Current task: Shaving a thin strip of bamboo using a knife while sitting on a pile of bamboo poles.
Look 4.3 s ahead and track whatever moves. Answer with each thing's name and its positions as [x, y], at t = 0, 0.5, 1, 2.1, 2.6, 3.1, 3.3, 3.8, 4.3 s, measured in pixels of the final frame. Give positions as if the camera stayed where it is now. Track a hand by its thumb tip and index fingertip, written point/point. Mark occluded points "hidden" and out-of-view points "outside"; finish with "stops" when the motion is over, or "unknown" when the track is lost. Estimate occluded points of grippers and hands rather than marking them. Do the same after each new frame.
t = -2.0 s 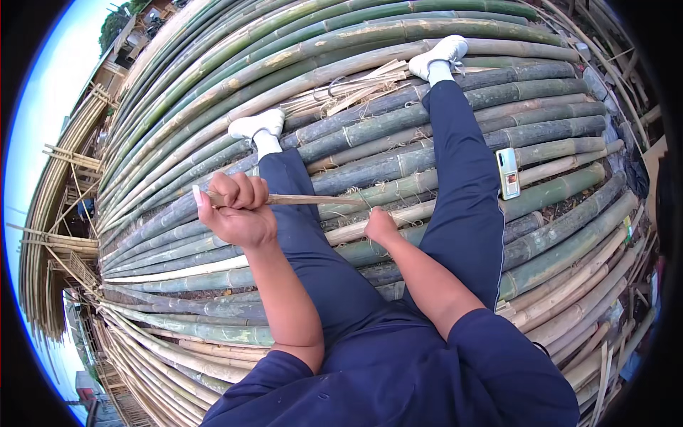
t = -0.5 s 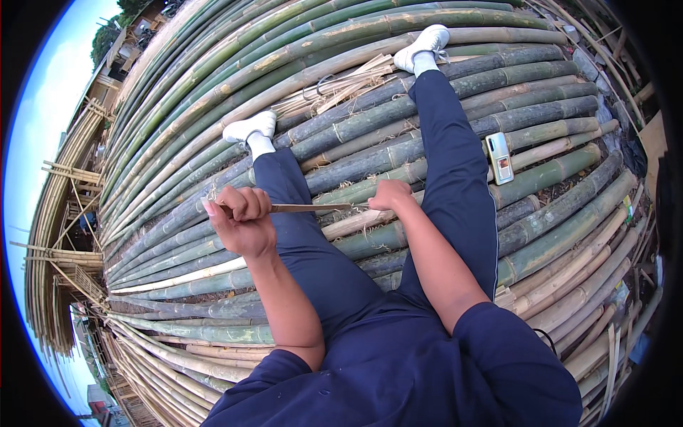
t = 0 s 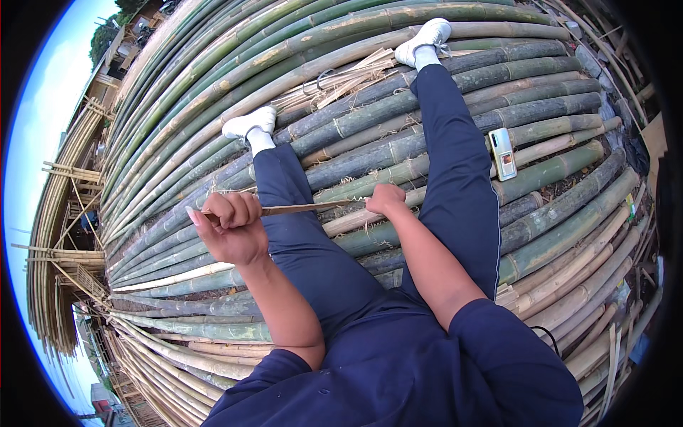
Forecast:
long flat bamboo strip: [272, 210] [251, 226] [259, 220] [265, 211] [271, 207] [277, 203] [277, 204] [279, 195] [260, 197]
knife with green handle: [370, 201] [373, 197] [382, 172] [381, 176] [379, 175] [376, 173] [376, 174] [316, 188] [311, 196]
left hand: [185, 212]/[224, 226] [142, 259]/[181, 264] [149, 255]/[183, 259] [185, 224]/[221, 233] [192, 216]/[230, 227] [196, 214]/[238, 221] [194, 215]/[238, 221] [197, 202]/[234, 215] [173, 205]/[207, 215]
right hand: [368, 202]/[380, 200] [371, 197]/[381, 197] [370, 171]/[371, 183] [374, 181]/[374, 185] [374, 184]/[374, 186] [374, 181]/[372, 182] [374, 182]/[373, 183] [317, 197]/[326, 200] [316, 202]/[325, 202]

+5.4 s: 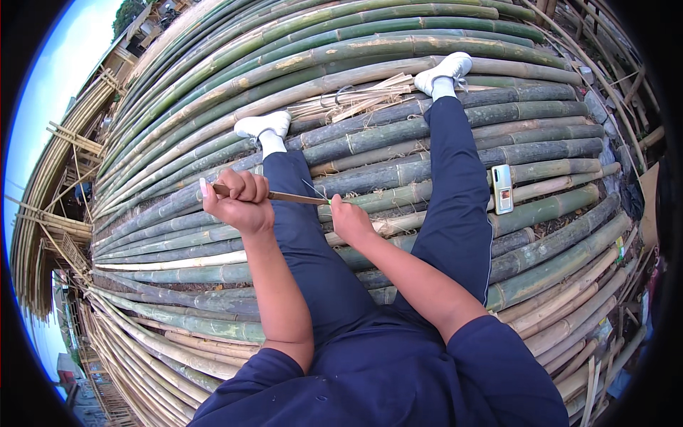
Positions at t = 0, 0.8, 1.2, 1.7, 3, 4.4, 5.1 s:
long flat bamboo strip: [274, 195] [289, 186] [273, 175] [275, 187] [299, 204] [304, 202] [305, 198]
knife with green handle: [327, 200] [338, 207] [336, 202] [339, 205] [353, 219] [363, 206] [366, 211]
thin pale bamboo sliver: hidden hidden hidden hidden hidden [363, 180] [375, 171]
left hand: [199, 183]/[233, 198] [217, 173]/[255, 191] [199, 163]/[231, 178] [202, 174]/[237, 187] [222, 215]/[266, 222] [262, 214]/[296, 215] [261, 208]/[294, 210]
right hand: [339, 209]/[341, 207] [347, 221]/[350, 216] [347, 213]/[346, 207] [347, 217]/[347, 211] [360, 233]/[361, 223] [370, 220]/[371, 213] [367, 218]/[372, 215]

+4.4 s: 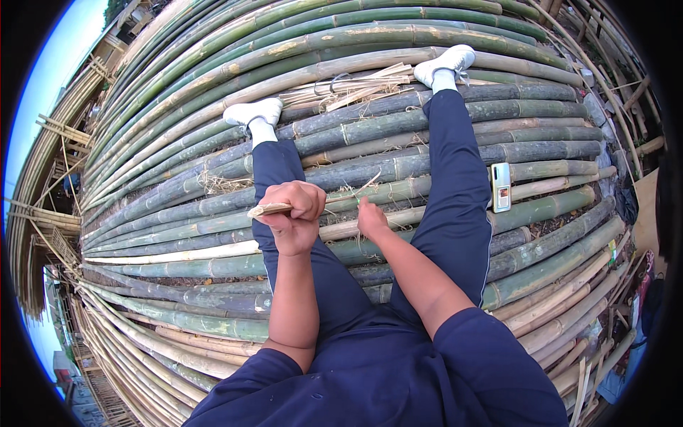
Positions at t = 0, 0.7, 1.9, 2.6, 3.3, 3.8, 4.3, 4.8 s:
long flat bamboo strip: [302, 205] [304, 200] [315, 202] [297, 209] [290, 212] [279, 210] [295, 207] [286, 213]
knife with green handle: [357, 200] [360, 204] [355, 206] [356, 207] [360, 209] [364, 216] [357, 210] [361, 214]
thin pale bamboo sliver: [369, 181] [383, 166] [395, 179] [354, 165] [353, 180] [347, 180] [358, 176] [325, 181]
left hand: [256, 220]/[293, 218] [254, 213]/[290, 213] [246, 213]/[286, 206] [230, 253]/[272, 242] [219, 237]/[257, 231] [206, 230]/[247, 226] [221, 231]/[262, 226] [242, 237]/[282, 227]
right hand: [364, 214]/[366, 207] [361, 211]/[367, 209] [362, 217]/[364, 211] [362, 222]/[365, 213] [365, 225]/[369, 215] [368, 233]/[372, 226] [363, 225]/[366, 218] [366, 223]/[368, 221]

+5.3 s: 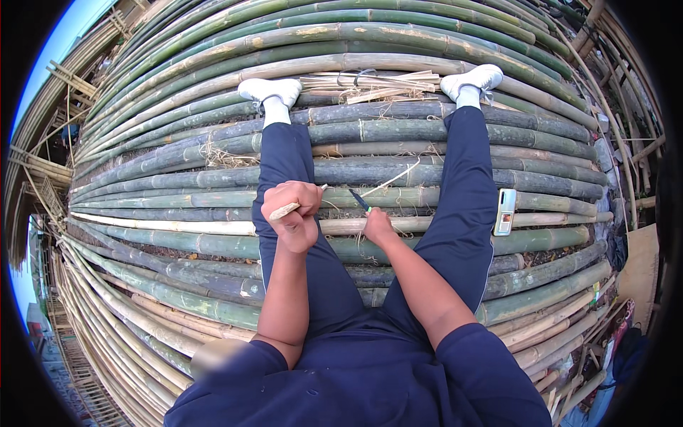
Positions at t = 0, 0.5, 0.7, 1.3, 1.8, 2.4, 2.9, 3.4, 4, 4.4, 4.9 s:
long flat bamboo strip: [302, 200] [279, 201] [269, 205] [295, 198] [317, 209] [313, 191] [320, 190] [311, 206] [317, 193] [308, 194] [286, 195]
knife with green handle: [366, 207] [368, 200] [369, 199] [397, 185] [388, 180] [387, 178] [339, 187] [338, 199] [379, 185] [389, 182] [369, 204]
left hand: [271, 226]/[295, 214] [199, 234]/[246, 225] [173, 248]/[223, 236] [221, 219]/[268, 200] [286, 185]/[298, 180] [284, 189]/[286, 175] [310, 211]/[319, 195] [238, 230]/[291, 220] [234, 216]/[284, 206] [213, 227]/[268, 212] [177, 238]/[237, 218]
right hand: [367, 213]/[373, 215] [366, 204]/[371, 209] [371, 202]/[373, 207] [397, 187]/[396, 195] [390, 185]/[389, 193] [388, 182]/[386, 191] [349, 199]/[343, 204] [342, 213]/[347, 215] [376, 191]/[375, 198] [389, 188]/[388, 194] [376, 208]/[378, 209]

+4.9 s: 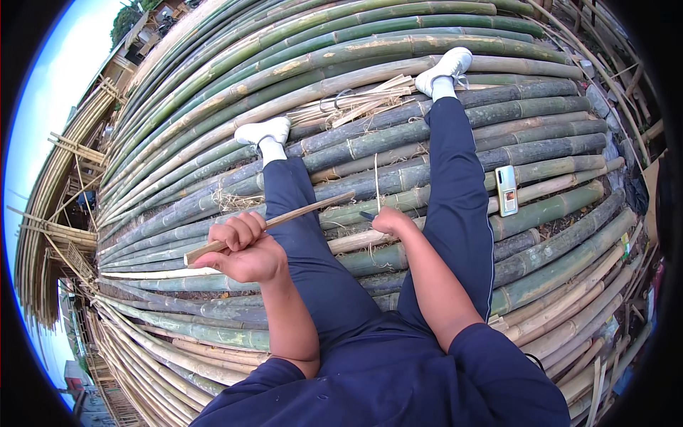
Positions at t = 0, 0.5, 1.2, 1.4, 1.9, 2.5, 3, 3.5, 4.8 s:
long flat bamboo strip: [271, 222] [282, 227] [300, 234] [310, 241] [292, 230] [307, 231] [314, 233] [314, 220] [311, 215]
knife with green handle: [372, 218] [377, 195] [352, 224] [374, 223] [355, 219] [338, 223] [359, 231] [394, 172] [376, 179]
left hand: [192, 267]/[236, 247] [204, 250]/[247, 240] [241, 269]/[281, 251] [260, 274]/[298, 254] [230, 259]/[265, 244] [249, 261]/[285, 244] [265, 252]/[296, 243] [262, 257]/[294, 239] [219, 218]/[271, 230]
right hand: [379, 220]/[382, 221] [379, 199]/[385, 205] [355, 233]/[361, 236] [370, 229]/[375, 230] [357, 223]/[364, 225] [342, 227]/[347, 229] [360, 237]/[364, 239] [393, 176]/[391, 185] [376, 180]/[376, 192]

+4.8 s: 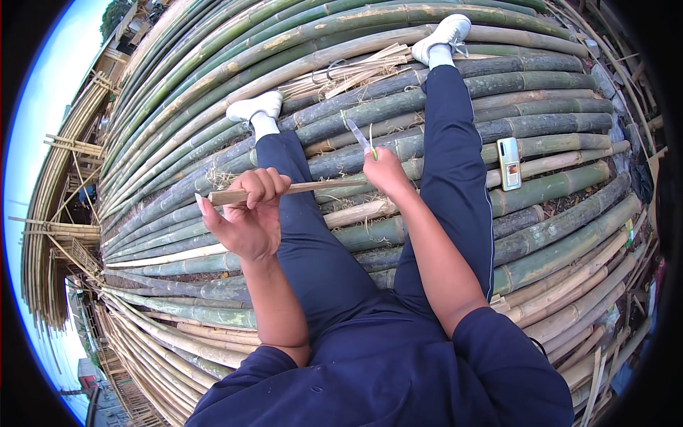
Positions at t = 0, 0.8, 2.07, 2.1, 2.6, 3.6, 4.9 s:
long flat bamboo strip: [290, 188] [263, 196] [273, 178] [276, 177] [262, 181] stops
knife with green handle: [368, 148] [277, 196] [373, 188] [375, 188] [340, 187] [308, 192] [315, 182]
left hand: [193, 198]/[249, 207] [186, 204]/[214, 219] [188, 184]/[227, 195] [188, 184]/[228, 195] [171, 195]/[210, 201] [170, 197]/[199, 203] [173, 192]/[211, 197]
right hand: [368, 150]/[369, 163] [282, 206]/[295, 205] [370, 194]/[374, 194] [370, 195]/[375, 195] [341, 198]/[346, 197] [312, 198]/[320, 197] [317, 191]/[326, 192]

